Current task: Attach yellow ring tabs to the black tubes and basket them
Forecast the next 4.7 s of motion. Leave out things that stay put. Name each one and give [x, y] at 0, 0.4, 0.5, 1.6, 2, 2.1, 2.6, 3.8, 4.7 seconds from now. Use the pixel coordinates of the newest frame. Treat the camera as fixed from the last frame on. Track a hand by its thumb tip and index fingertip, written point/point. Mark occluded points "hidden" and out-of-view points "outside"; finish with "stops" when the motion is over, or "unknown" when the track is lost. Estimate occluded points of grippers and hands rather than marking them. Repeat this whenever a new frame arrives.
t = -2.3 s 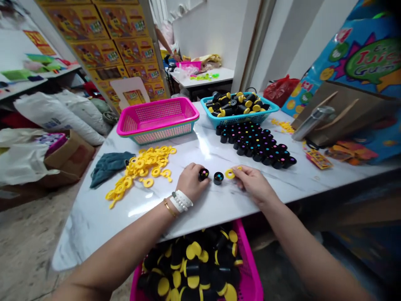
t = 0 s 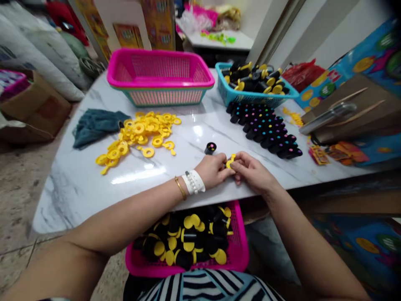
black tube with pink dot: [211, 148] [211, 148] [211, 148] [209, 152] [215, 162] [212, 161] [210, 161] [210, 159] [212, 162]
yellow ring tab: hidden hidden hidden hidden hidden hidden [166, 143] [216, 158] [218, 160]
left hand: [234, 173]/[228, 170] [233, 174]/[225, 170] [231, 173]/[224, 170] [211, 161]/[206, 154] [220, 168]/[214, 160] [221, 164]/[215, 155] [213, 166]/[209, 158] [218, 164]/[214, 163] [219, 168]/[217, 169]
right hand: [232, 165]/[232, 163] [232, 168]/[231, 163] [237, 162]/[231, 160] [224, 177]/[222, 169] [215, 156]/[216, 147] [201, 152]/[200, 144] [172, 143]/[170, 146] [215, 155]/[218, 158] [223, 157]/[221, 156]

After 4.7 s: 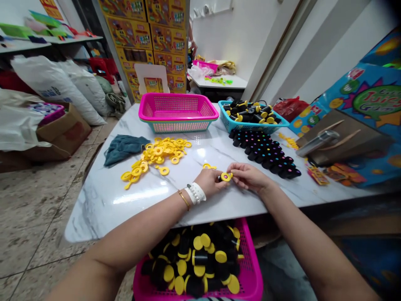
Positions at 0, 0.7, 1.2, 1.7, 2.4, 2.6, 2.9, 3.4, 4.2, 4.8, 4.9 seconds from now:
black tube with pink dot: [221, 178] [224, 180] [224, 180] [226, 181] [227, 181] [225, 182] [228, 208] [224, 215] hidden hidden hidden
yellow ring tab: [226, 176] [227, 178] [227, 179] [228, 179] [229, 179] [228, 182] [233, 206] [223, 210] hidden hidden hidden
yellow ring tab: [208, 166] [208, 166] [208, 166] [208, 166] [208, 166] [208, 166] [209, 167] [212, 168] [212, 169] [242, 176] [242, 175]
left hand: [227, 184]/[226, 185] [233, 187]/[224, 184] [236, 190]/[222, 182] [234, 189]/[224, 179] [231, 188]/[224, 181] [230, 193]/[223, 184] [216, 173]/[216, 166] [214, 171]/[215, 166] [218, 175]/[218, 169] [254, 181]/[251, 168] [263, 177]/[257, 167]
right hand: [231, 174]/[229, 173] [223, 176]/[228, 177] [229, 178]/[229, 180] [226, 179]/[230, 181] [227, 180]/[228, 181] [226, 187]/[225, 179] [227, 208]/[232, 204] [229, 214]/[228, 204] [206, 252]/[202, 232] [304, 167]/[309, 164] [303, 162]/[305, 160]

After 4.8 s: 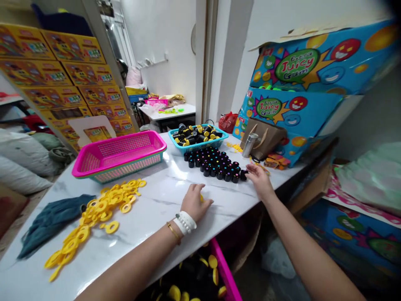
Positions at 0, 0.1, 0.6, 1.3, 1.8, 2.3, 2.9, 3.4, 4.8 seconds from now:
yellow ring tab: [202, 198] [201, 198] [199, 195] [199, 195] [199, 195] [185, 201] [168, 209] [172, 226] [184, 270]
black tube with colored dot: hidden hidden hidden hidden hidden [182, 198] [170, 203] [170, 203] [174, 224]
black tube with colored dot: hidden hidden hidden hidden hidden [181, 188] [166, 198] stops
black tube with colored dot: hidden hidden hidden hidden hidden [187, 194] [178, 199] stops
black tube with colored dot: hidden hidden hidden [242, 179] [239, 186] [193, 195] [185, 198] stops
black tube with colored dot: hidden hidden hidden hidden hidden [185, 186] [176, 191] stops
left hand: [210, 201]/[206, 188] [217, 194]/[212, 185] [226, 184]/[219, 177] [235, 191]/[224, 176] [234, 199]/[226, 179] [189, 204]/[185, 188] [170, 209]/[162, 194] [172, 230]/[172, 219] [177, 234]/[177, 222]
right hand: [244, 172]/[247, 167] [243, 167]/[245, 164] [244, 175]/[243, 167] [239, 184]/[232, 170] [235, 191]/[228, 177] [191, 199]/[184, 184] [195, 197]/[194, 188] [180, 234]/[176, 225] [184, 264]/[177, 264]

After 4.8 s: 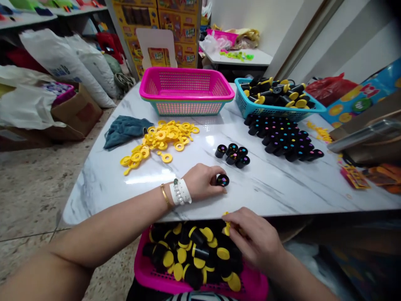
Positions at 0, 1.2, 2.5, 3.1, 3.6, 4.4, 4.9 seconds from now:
yellow ring tab: [227, 224] [227, 180] [221, 229] hidden hidden hidden hidden
black tube with colored dot: [222, 180] [222, 184] [222, 243] hidden hidden hidden hidden
black tube with colored dot: [221, 151] [221, 151] [221, 151] [220, 151] [213, 170] [213, 176] [216, 178]
yellow ring tab: hidden hidden [166, 161] [216, 178] [225, 190] [218, 173] [220, 177]
left hand: [224, 191]/[225, 179] [230, 182]/[226, 190] [174, 173]/[170, 161] [217, 166]/[217, 155] [213, 177]/[213, 167] [221, 184]/[216, 180] [219, 187]/[219, 182]
right hand: [232, 222]/[225, 218] [223, 174]/[227, 180] [216, 245]/[214, 230] [218, 184]/[217, 171] [223, 191]/[224, 186] [216, 170]/[219, 170] [219, 170]/[223, 173]

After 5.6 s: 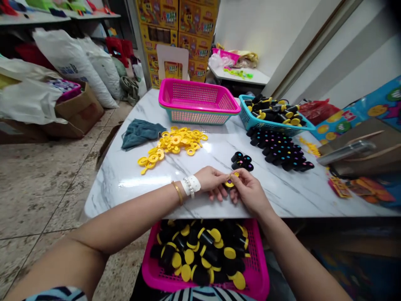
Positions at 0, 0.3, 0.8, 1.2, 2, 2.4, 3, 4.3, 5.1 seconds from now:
black tube with colored dot: [228, 185] [229, 184] [225, 184] [224, 189] [236, 259] hidden hidden hidden hidden
black tube with colored dot: [237, 166] [237, 166] [237, 166] [237, 166] [237, 166] [237, 166] [237, 166] [231, 185] [235, 191]
yellow ring tab: [231, 181] [232, 178] [229, 182] [229, 188] [234, 252] hidden hidden hidden hidden
yellow ring tab: hidden hidden hidden hidden hidden [143, 154] [168, 163] [240, 190] [238, 187]
left hand: [236, 177]/[233, 187] [234, 177]/[229, 191] [234, 195]/[231, 189] [229, 198]/[224, 193] [173, 174]/[167, 166] [154, 160]/[146, 155] [168, 164]/[172, 161] [235, 193]/[230, 188] [240, 178]/[233, 183]
right hand: [231, 176]/[231, 178] [230, 183]/[230, 179] [240, 181]/[231, 176] [237, 186]/[231, 185] [231, 247]/[223, 245] [236, 232]/[227, 222] [238, 218]/[229, 212] [243, 187]/[241, 185] [238, 180]/[240, 184]

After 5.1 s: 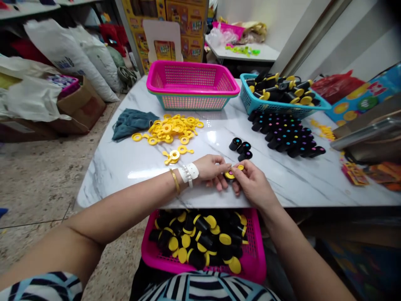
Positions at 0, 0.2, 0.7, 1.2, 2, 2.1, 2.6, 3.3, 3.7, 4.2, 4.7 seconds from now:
black tube with colored dot: [228, 176] [229, 174] [227, 176] [225, 193] hidden hidden hidden hidden hidden hidden hidden
black tube with colored dot: [245, 156] [245, 156] [245, 156] [245, 156] [245, 156] [245, 156] [245, 156] [237, 168] [238, 170] stops
yellow ring tab: [232, 172] [233, 170] [233, 173] [231, 195] hidden hidden hidden hidden hidden hidden hidden
yellow ring tab: [173, 156] [173, 156] [173, 156] [173, 156] [194, 153] [211, 162] [271, 159] [247, 167] [246, 167] [247, 167] [247, 171]
left hand: [235, 162]/[227, 168] [235, 164]/[229, 170] [233, 181]/[234, 178] [210, 181]/[210, 159] [192, 158]/[192, 147] [210, 166]/[215, 157] [244, 167]/[239, 152] [243, 178]/[239, 171] [243, 177]/[240, 171] [249, 176]/[246, 172] [247, 177]/[244, 173]
right hand: [232, 165]/[235, 169] [232, 164]/[234, 169] [238, 171]/[234, 170] [227, 196]/[228, 189] [237, 186]/[229, 183] [239, 177]/[233, 173] [267, 157]/[268, 159] [248, 163]/[252, 167] [244, 162]/[252, 166] [245, 162]/[251, 166] [244, 164]/[248, 166]

